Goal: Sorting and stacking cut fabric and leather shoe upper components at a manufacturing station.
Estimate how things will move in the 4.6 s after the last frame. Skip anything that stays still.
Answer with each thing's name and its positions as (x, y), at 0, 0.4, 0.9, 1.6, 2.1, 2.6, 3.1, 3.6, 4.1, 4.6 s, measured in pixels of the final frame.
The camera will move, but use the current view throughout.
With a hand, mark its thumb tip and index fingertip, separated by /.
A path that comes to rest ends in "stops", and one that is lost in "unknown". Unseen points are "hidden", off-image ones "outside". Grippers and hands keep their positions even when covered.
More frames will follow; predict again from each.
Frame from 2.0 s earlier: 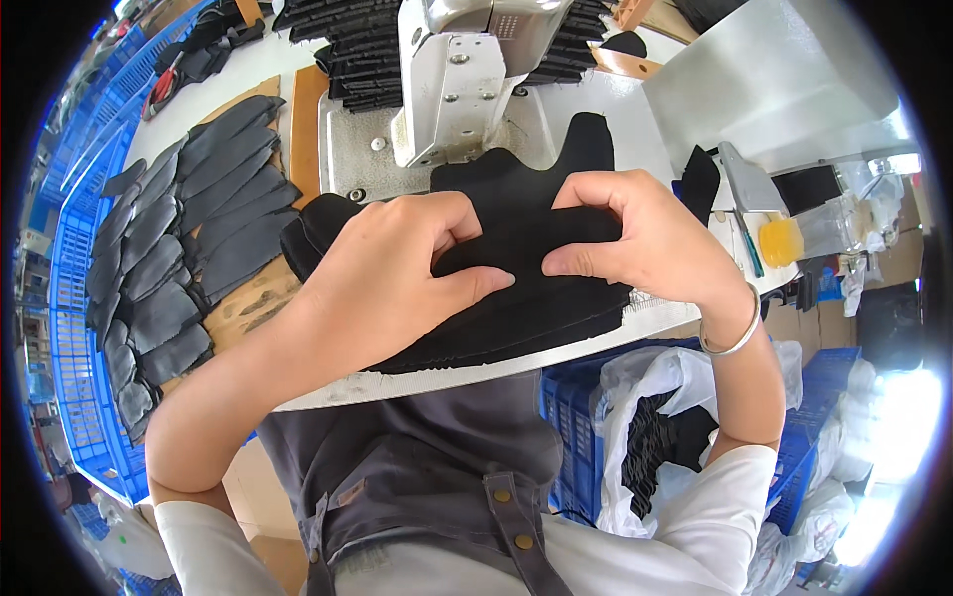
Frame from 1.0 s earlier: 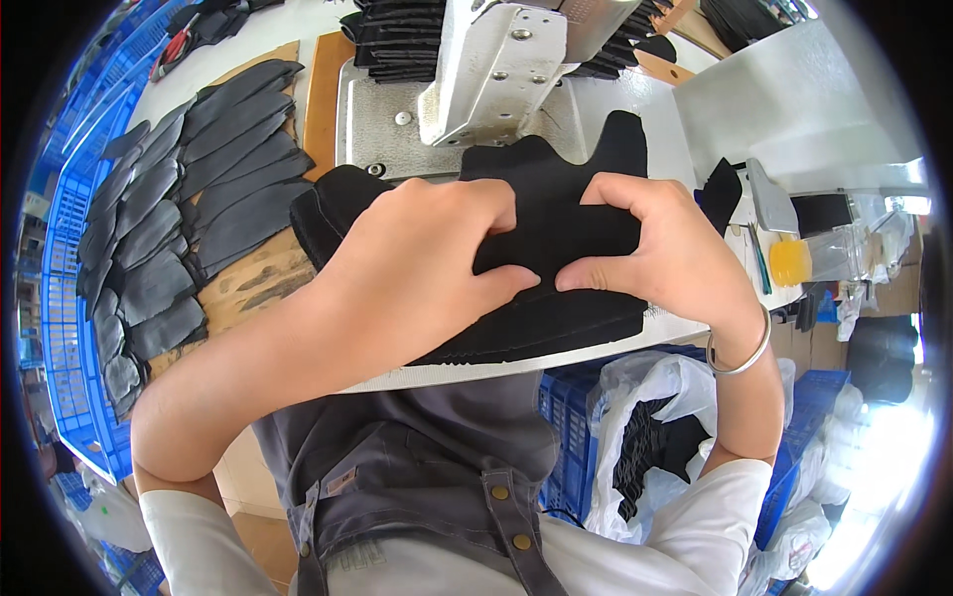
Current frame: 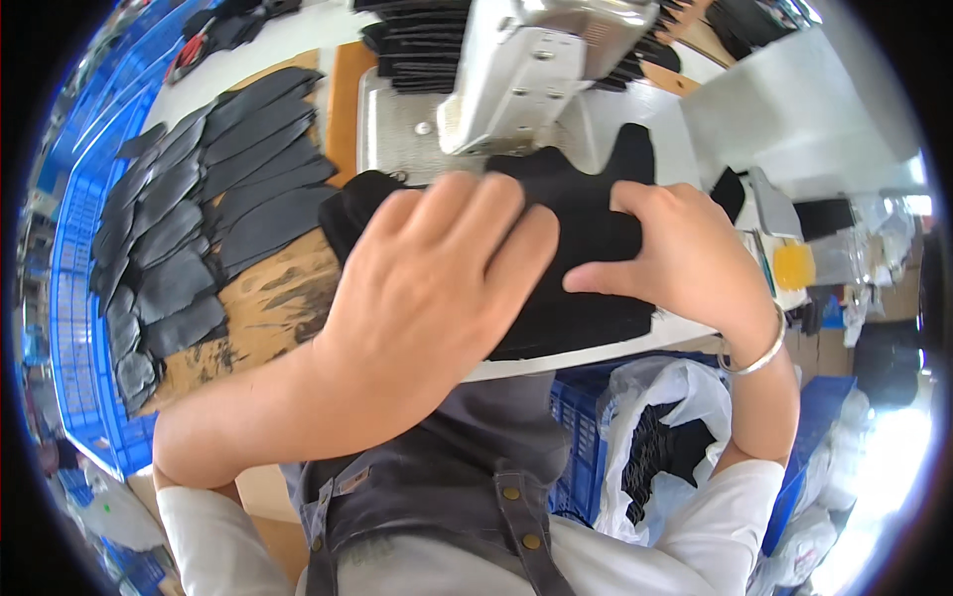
large black fabric shoe upper: (566, 201) (566, 201) (566, 201) (221, 25) outside outside stops
small black oblong reinforcement piece: (588, 243) (594, 254) (595, 254) (204, 57) hidden hidden hidden hidden hidden hidden
large black fabric shoe upper: hidden hidden hidden (473, 223) (479, 232) (509, 274) (529, 255) (518, 227) stops
small black oblong reinforcement piece: (272, 226) (272, 226) (272, 226) (272, 226) (272, 226) (334, 210) (300, 199) (300, 207) (268, 208) (115, 268)
left hand: (500, 304)/(537, 226) (534, 388)/(584, 280) (531, 387)/(590, 283) (94, 193)/(96, 70) outside (343, 221)/(349, 187) (318, 181)/(312, 185) (319, 195)/(299, 200) (233, 210)/(213, 221) (77, 269)/(75, 273)
right hand: (579, 276)/(628, 227) (627, 242)/(651, 245) (634, 247)/(676, 240) (556, 322)/(563, 242) (593, 271)/(582, 224) (597, 338)/(589, 283) (610, 290)/(600, 257) (530, 337)/(540, 267) (320, 212)/(358, 198) (249, 277)/(224, 192)

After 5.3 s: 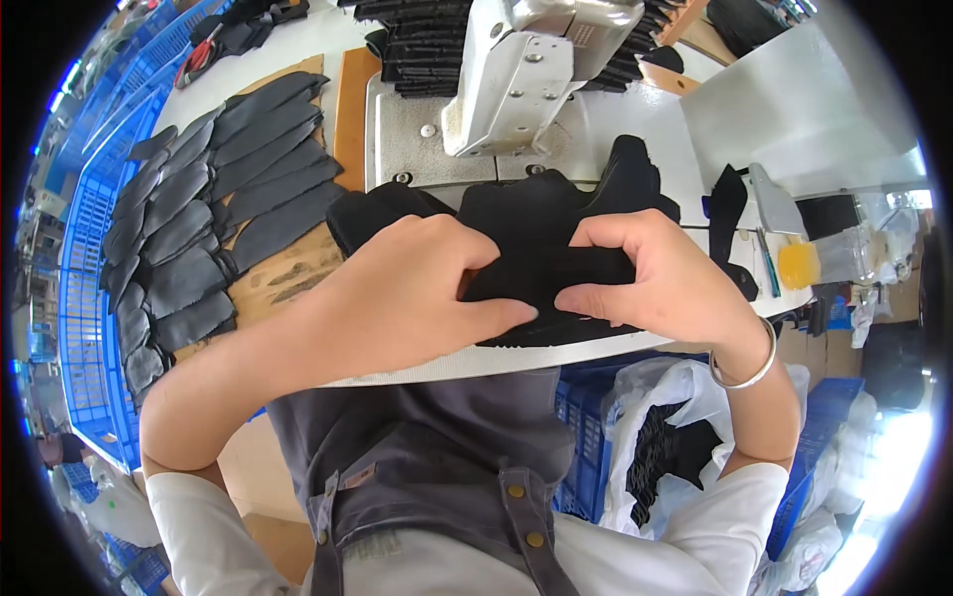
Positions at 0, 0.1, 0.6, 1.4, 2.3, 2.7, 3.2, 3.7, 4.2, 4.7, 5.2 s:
large black fabric shoe upper: (521, 221) (521, 221) (521, 221) (521, 221) (521, 221) (521, 221) (521, 221) (521, 221) (512, 210) (229, 57) outside
small black oblong reinforcement piece: (543, 279) (538, 282) (521, 289) (513, 290) (506, 287) (550, 268) (580, 276) (584, 277) (552, 286) (197, 91) hidden
left hand: (514, 316)/(429, 301) (514, 315)/(430, 300) (495, 318)/(425, 298) (467, 305)/(421, 298) (448, 306)/(414, 269) (472, 383)/(523, 265) (509, 393)/(555, 268) unknown
right hand: (564, 307)/(572, 271) (561, 310)/(573, 271) (555, 318)/(573, 276) (548, 326)/(580, 272) (547, 320)/(574, 263) (576, 273)/(609, 259) (602, 275)/(631, 272) (601, 284)/(629, 274) (607, 300)/(600, 247) (558, 336)/(552, 244) (557, 328)/(535, 268)

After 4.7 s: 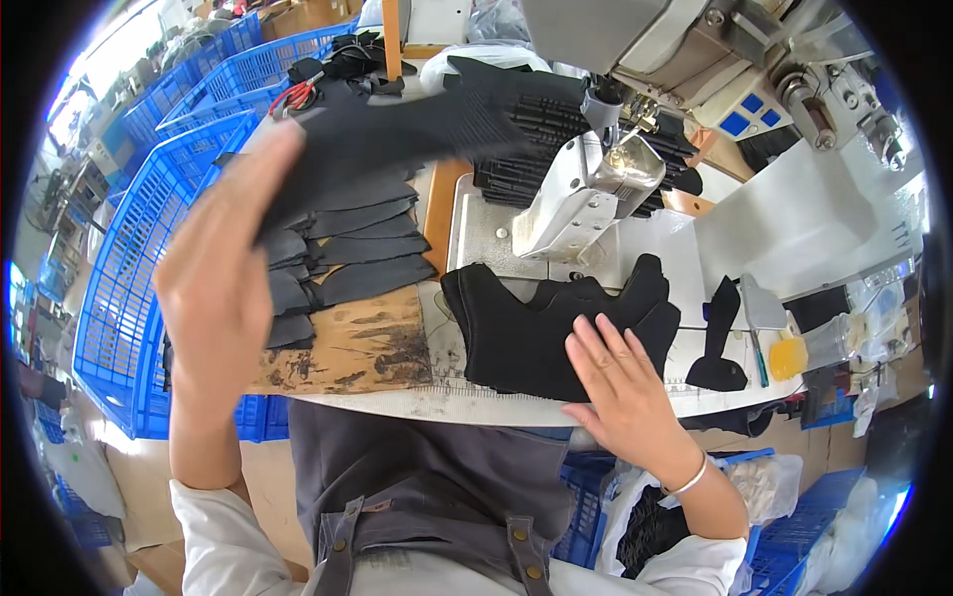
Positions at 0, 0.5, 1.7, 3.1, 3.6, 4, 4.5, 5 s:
large black fabric shoe upper: (380, 142) (568, 87) (509, 73) stops
small black oblong reinforcement piece: hidden hidden (200, 275) (583, 335) (587, 343) (593, 343) (591, 346) (578, 346)
left hand: (237, 224)/(294, 132) (559, 97)/(548, 82) (166, 262)/(175, 264) (565, 349)/(528, 340) (568, 361)/(533, 330) (572, 366)/(534, 330) (566, 368)/(535, 333) (538, 355)/(506, 340)
right hand: (572, 405)/(577, 331) (571, 400)/(561, 349) (385, 462)/(360, 433) (600, 351)/(606, 340) (602, 365)/(617, 343) (602, 366)/(617, 344) (601, 370)/(618, 341) (594, 370)/(614, 329)

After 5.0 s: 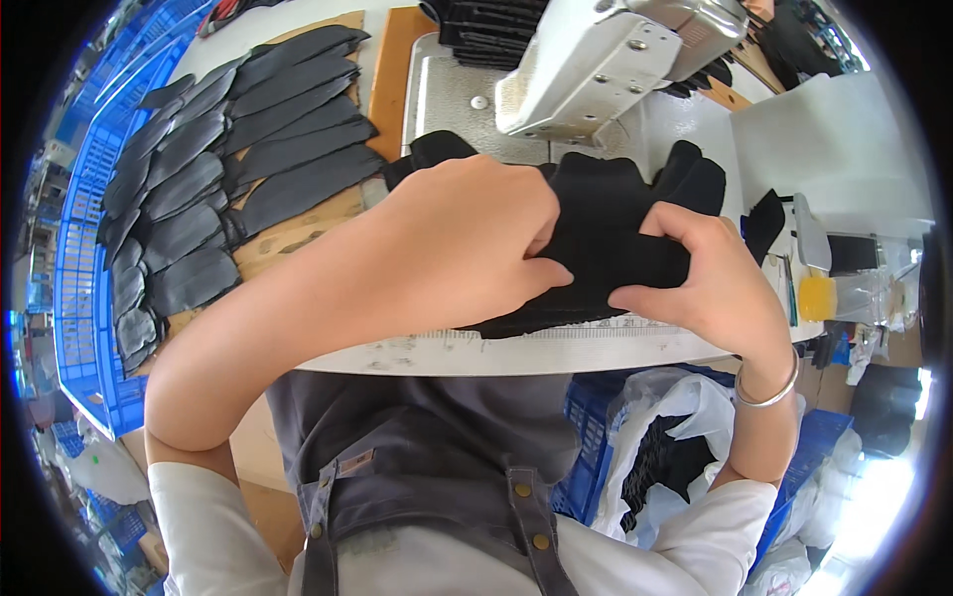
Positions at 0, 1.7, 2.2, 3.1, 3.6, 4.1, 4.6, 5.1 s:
large black fabric shoe upper: (599, 206) (599, 206) (599, 206) (425, 224) hidden hidden outside outside
small black oblong reinforcement piece: (603, 265) (630, 263) (612, 268) (586, 290) hidden hidden hidden hidden
left hand: (549, 278)/(503, 256) (539, 367)/(629, 287) (549, 368)/(634, 281) (498, 308)/(536, 215) unknown
right hand: (623, 300)/(650, 244) (664, 273)/(687, 273) (645, 307)/(662, 239) (663, 293)/(663, 243) (621, 306)/(641, 244) (593, 298)/(594, 246) (598, 298)/(596, 244) (618, 295)/(613, 243)

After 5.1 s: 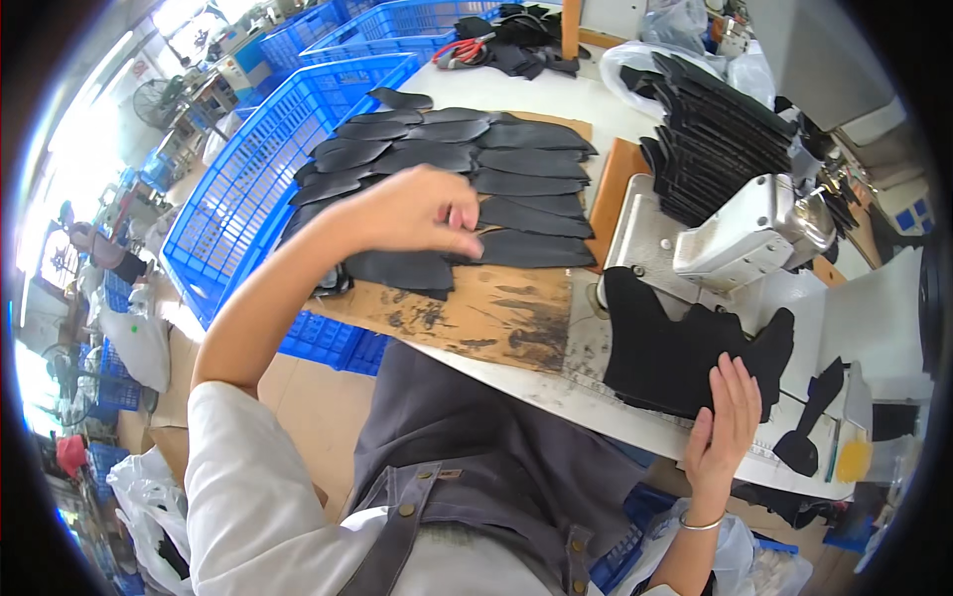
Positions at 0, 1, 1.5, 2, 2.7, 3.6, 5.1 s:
small black oblong reinforcement piece: (402, 271) (423, 278) (427, 282) (318, 197) (664, 377) (709, 381) (691, 383)
left hand: (480, 256)/(467, 225) (440, 293)/(448, 268) (435, 299)/(428, 285) (255, 147)/(268, 150) (626, 398)/(671, 313) (681, 398)/(645, 359) (656, 386)/(625, 366)
right hand: (707, 408)/(716, 369) (490, 386)/(483, 349) (443, 362)/(446, 314) (432, 359)/(431, 299) (656, 424)/(671, 398) (702, 412)/(724, 388) (695, 422)/(724, 391)

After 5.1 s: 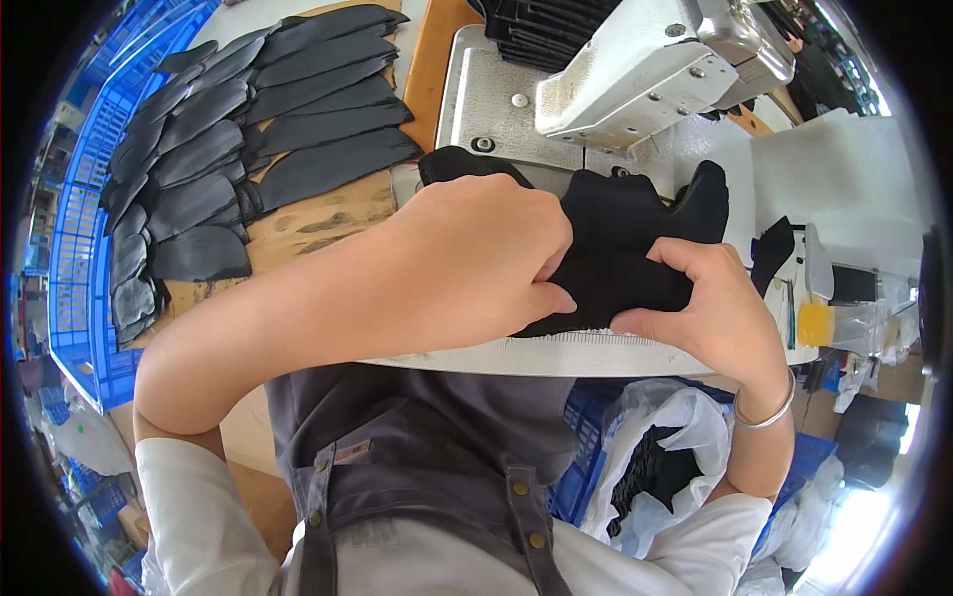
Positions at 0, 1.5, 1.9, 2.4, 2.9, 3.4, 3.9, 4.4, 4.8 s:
large black fabric shoe upper: (608, 221) (608, 221) (608, 221) (608, 221) (601, 224) hidden outside outside outside
small black oblong reinforcement piece: (608, 286) (653, 284) (652, 274) (631, 279) (614, 299) hidden hidden hidden hidden
left hand: (556, 297)/(502, 282) (580, 371)/(656, 260) (576, 374)/(666, 295) (599, 356)/(622, 227) (532, 269)/(615, 182) unknown
right hand: (624, 326)/(654, 278) (672, 275)/(695, 278) (668, 283)/(692, 280) (675, 299)/(679, 249) (686, 320)/(697, 289) (641, 271)/(666, 244) (651, 270)/(660, 239) (664, 270)/(664, 246) (668, 272)/(664, 249)

